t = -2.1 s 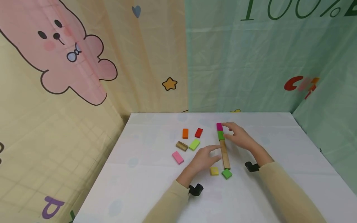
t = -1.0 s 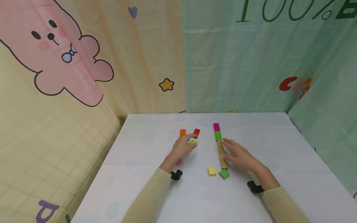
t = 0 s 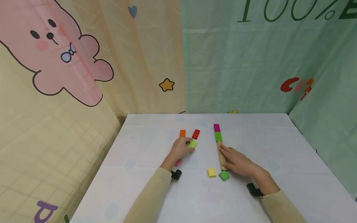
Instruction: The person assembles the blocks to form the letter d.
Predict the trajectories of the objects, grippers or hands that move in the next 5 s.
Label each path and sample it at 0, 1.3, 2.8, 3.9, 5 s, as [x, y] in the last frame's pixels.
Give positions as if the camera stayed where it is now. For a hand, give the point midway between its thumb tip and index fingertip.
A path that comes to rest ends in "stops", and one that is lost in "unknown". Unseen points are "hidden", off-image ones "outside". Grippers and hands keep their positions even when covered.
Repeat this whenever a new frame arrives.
light green block: [192, 144] [194, 145] [207, 140] [211, 139] [211, 139]
left hand: [193, 145] [194, 146] [207, 142] [210, 140] [211, 140]

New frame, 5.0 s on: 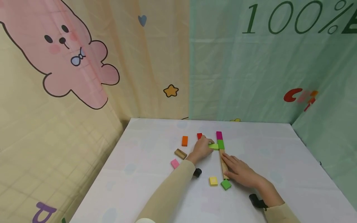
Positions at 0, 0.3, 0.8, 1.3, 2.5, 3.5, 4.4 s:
left hand: [213, 147] [212, 147] [210, 142] [203, 137] stops

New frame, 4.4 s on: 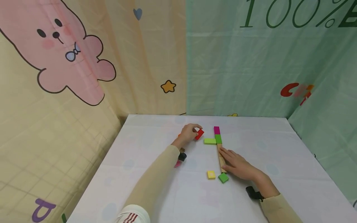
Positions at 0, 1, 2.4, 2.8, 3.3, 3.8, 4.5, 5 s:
red block: [199, 134] [196, 141] [199, 144] stops
left hand: [199, 132] [197, 137] [199, 142] [199, 142] [197, 138] [189, 132] [184, 133] [184, 134]

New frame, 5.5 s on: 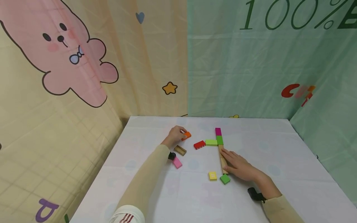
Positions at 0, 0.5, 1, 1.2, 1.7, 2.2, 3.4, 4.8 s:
orange block: [187, 135] [187, 136] [187, 137] [188, 136] [188, 137] [189, 138] [190, 145] [190, 152]
left hand: [186, 136] [186, 136] [187, 135] [187, 134] [187, 135] [189, 137] [190, 144] [190, 150]

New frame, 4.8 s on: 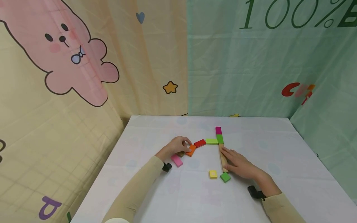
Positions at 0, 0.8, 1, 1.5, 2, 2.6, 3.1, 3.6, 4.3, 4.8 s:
light pink block: [177, 160] [177, 160] [177, 160] [177, 160] [177, 160] [177, 160] [178, 162] [177, 165] [176, 168] [176, 168]
left hand: [191, 149] [189, 145] [188, 144] [182, 145] [179, 150] [180, 152] [181, 154] [180, 157] [180, 158] [181, 155]

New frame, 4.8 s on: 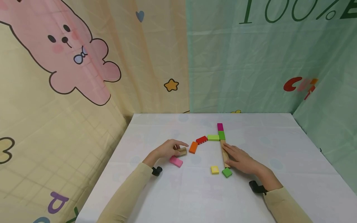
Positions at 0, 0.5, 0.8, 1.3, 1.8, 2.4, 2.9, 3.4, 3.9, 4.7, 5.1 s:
brown wooden block: [182, 152] [183, 151] [183, 152] [186, 154] [189, 156] [190, 158] [191, 160] [193, 159] stops
left hand: [183, 151] [184, 151] [185, 151] [187, 151] [188, 152] [189, 155] [189, 161] [190, 161] stops

